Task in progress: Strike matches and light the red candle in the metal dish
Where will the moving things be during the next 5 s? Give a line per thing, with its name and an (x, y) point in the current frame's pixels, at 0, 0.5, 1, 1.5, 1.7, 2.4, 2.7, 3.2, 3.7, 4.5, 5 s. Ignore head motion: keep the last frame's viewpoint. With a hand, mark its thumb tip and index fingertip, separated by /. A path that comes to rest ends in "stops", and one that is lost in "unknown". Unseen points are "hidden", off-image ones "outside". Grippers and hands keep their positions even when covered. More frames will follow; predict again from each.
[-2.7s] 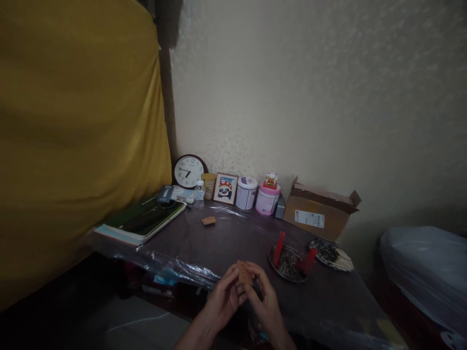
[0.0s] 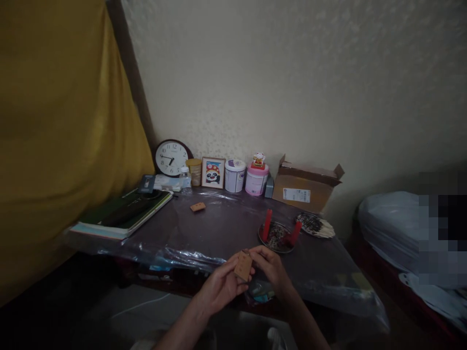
brown matchbox: (243, 266) (243, 268) (242, 272) (242, 271) (242, 271) (241, 270) (242, 271) (239, 262) (237, 257) stops
left hand: (238, 260)/(247, 254) (237, 260)/(248, 259) (238, 262)/(249, 265) (237, 263)/(248, 256) (237, 263)/(248, 255) (237, 263)/(247, 251) (237, 263)/(247, 250) (234, 257)/(241, 244) (231, 254)/(236, 239) (231, 254)/(236, 244) (231, 254)/(236, 247)
right hand: (250, 252)/(248, 257) (253, 252)/(250, 256) (253, 260)/(248, 264) (256, 256)/(251, 261) (255, 256)/(251, 259) (251, 254)/(251, 258) (256, 252)/(257, 257) (261, 248)/(261, 248) (241, 270)/(244, 248) stops

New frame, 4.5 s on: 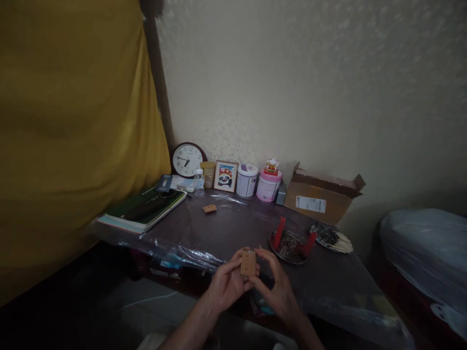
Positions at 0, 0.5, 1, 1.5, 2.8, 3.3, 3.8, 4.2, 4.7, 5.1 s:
brown matchbox: (248, 263) (249, 264) (249, 265) (249, 264) (256, 261) (259, 262) (255, 269) (250, 271) (255, 280) (258, 284)
left hand: (242, 259)/(248, 249) (242, 259)/(248, 253) (243, 259)/(249, 254) (243, 259)/(249, 254) (255, 268)/(257, 252) (258, 267)/(260, 254) (255, 278)/(253, 262) (250, 278)/(248, 264) (255, 289)/(253, 272) (258, 295)/(255, 275)
right hand: (254, 275)/(256, 255) (254, 274)/(256, 256) (255, 275)/(256, 257) (254, 275)/(256, 257) (261, 268)/(263, 254) (264, 268)/(266, 254) (261, 278)/(262, 259) (280, 266)/(272, 258) (289, 260)/(282, 258) (282, 263)/(276, 261)

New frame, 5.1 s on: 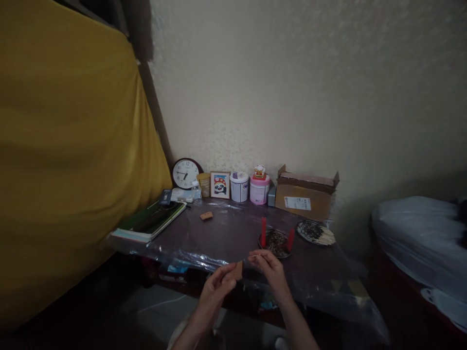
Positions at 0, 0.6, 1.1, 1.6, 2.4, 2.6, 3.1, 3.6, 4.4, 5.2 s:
wooden matchstick: (253, 257) (253, 256) (253, 257) (256, 254) (245, 273) (245, 274) (242, 269) (253, 264) (245, 269) (244, 268)
right hand: (257, 255)/(254, 254) (258, 255)/(255, 253) (256, 256)/(254, 256) (261, 252)/(259, 252) (251, 282)/(245, 277) (251, 284)/(246, 277) (253, 281)/(246, 274) (259, 270)/(256, 265) (250, 276)/(247, 272) (251, 277)/(247, 273)

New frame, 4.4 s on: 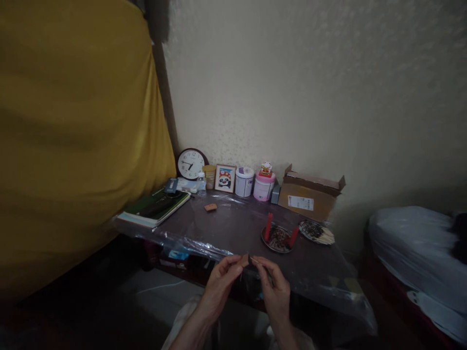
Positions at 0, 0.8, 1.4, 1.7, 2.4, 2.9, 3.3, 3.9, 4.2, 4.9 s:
brown matchbox: (244, 262) (244, 260) (243, 259) (242, 262) (235, 264) stops
wooden matchstick: (253, 260) (253, 258) (266, 252) (265, 251) (272, 248) (273, 247) (273, 246) (275, 244) (275, 244) (272, 242)
left hand: (240, 268)/(241, 259) (240, 266)/(242, 259) (239, 262)/(242, 257) (238, 264)/(239, 259) (229, 267)/(232, 263) (228, 268)/(231, 264) stops
right hand: (259, 267)/(255, 263) (260, 267)/(256, 263) (270, 257)/(267, 254) (274, 256)/(271, 254) (279, 252)/(276, 252) (280, 252)/(278, 251) (281, 250)/(279, 249) (285, 247)/(281, 245) (285, 247)/(281, 245) (280, 246)/(280, 245)

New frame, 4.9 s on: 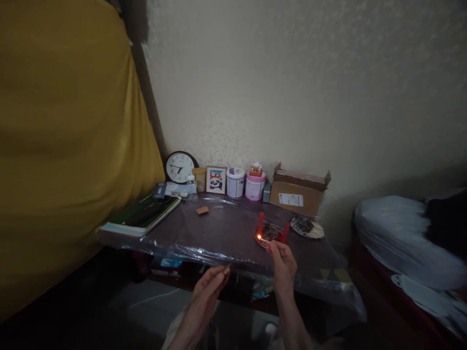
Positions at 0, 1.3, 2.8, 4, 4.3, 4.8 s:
brown matchbox: (226, 269) (226, 267) (226, 258) stops
wooden matchstick: (264, 240) (257, 234) (254, 229) stops
left hand: (222, 274)/(226, 269) (222, 270)/(226, 266) (221, 261)/(224, 258) stops
right hand: (272, 244)/(272, 243) (265, 235)/(263, 236) (259, 227)/(259, 231) (264, 228)/(263, 232) stops

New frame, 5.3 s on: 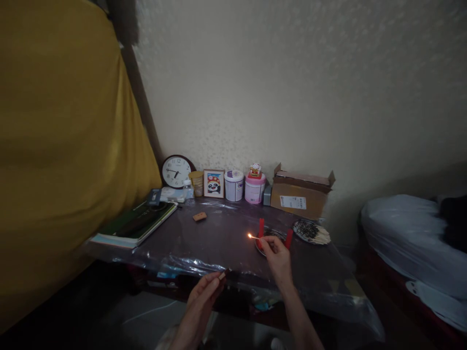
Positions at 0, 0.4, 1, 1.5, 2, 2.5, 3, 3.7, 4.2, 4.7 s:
brown matchbox: (223, 275) (222, 276) (222, 260) (229, 242) (229, 235) (226, 235) stops
wooden matchstick: (255, 237) (255, 237) (263, 220) (273, 211) (270, 213) (268, 218) stops
left hand: (217, 280)/(221, 274) (216, 280)/(221, 274) (216, 263)/(220, 260) (224, 246)/(225, 241) (225, 238)/(227, 235) (221, 239)/(224, 236) stops
right hand: (262, 240)/(261, 241) (261, 241)/(259, 242) (270, 224)/(268, 225) (278, 215)/(280, 215) (276, 216)/(276, 217) (274, 221)/(273, 223) stops

